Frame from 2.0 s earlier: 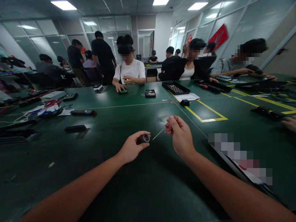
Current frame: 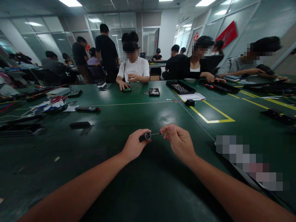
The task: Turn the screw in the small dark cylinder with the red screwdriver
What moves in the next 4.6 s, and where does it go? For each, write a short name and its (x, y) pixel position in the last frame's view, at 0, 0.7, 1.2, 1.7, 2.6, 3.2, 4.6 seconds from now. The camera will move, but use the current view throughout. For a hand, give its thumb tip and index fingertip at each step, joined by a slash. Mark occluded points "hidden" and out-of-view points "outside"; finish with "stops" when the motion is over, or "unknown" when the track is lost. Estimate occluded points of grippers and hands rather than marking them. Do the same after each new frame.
right hand: (168, 125)/(160, 133) (165, 126)/(159, 125) (165, 126)/(164, 125) (164, 125)/(162, 128) (169, 120)/(166, 124) (169, 121)/(166, 124) (166, 122)/(164, 125)

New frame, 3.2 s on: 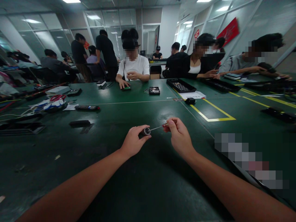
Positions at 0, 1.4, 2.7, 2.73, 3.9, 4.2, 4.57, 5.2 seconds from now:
right hand: (169, 119)/(167, 123) (167, 120)/(164, 123) (167, 119)/(165, 124) (167, 119)/(164, 124) (164, 123)/(162, 127) (162, 125)/(160, 128) (165, 123)/(164, 126) (165, 123)/(164, 126)

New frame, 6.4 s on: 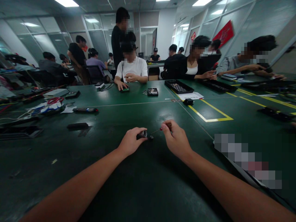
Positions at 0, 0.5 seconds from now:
small dark cylinder: (142, 134) (148, 138)

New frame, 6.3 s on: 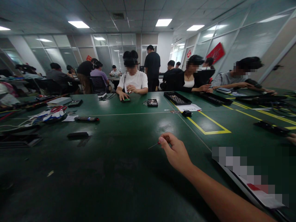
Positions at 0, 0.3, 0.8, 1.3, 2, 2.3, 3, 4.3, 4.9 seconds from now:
small red screwdriver: (158, 143) (158, 143) (158, 143) (159, 145) (166, 141) (162, 141) (158, 146) stops
right hand: (160, 138)/(159, 142) (160, 138)/(158, 142) (159, 138)/(158, 142) (160, 137)/(159, 142) (168, 134)/(167, 137) (166, 138)/(164, 137) (162, 141)/(158, 144) (163, 137)/(159, 141) (163, 137)/(159, 141)

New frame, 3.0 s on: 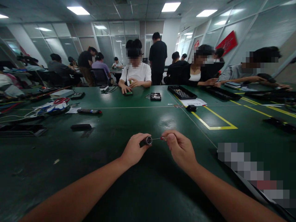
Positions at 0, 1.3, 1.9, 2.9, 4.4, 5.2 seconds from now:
right hand: (166, 134)/(162, 137) (167, 131)/(162, 134) (167, 130)/(162, 134) (165, 131)/(161, 135) (168, 128)/(166, 131) (168, 128)/(165, 130)

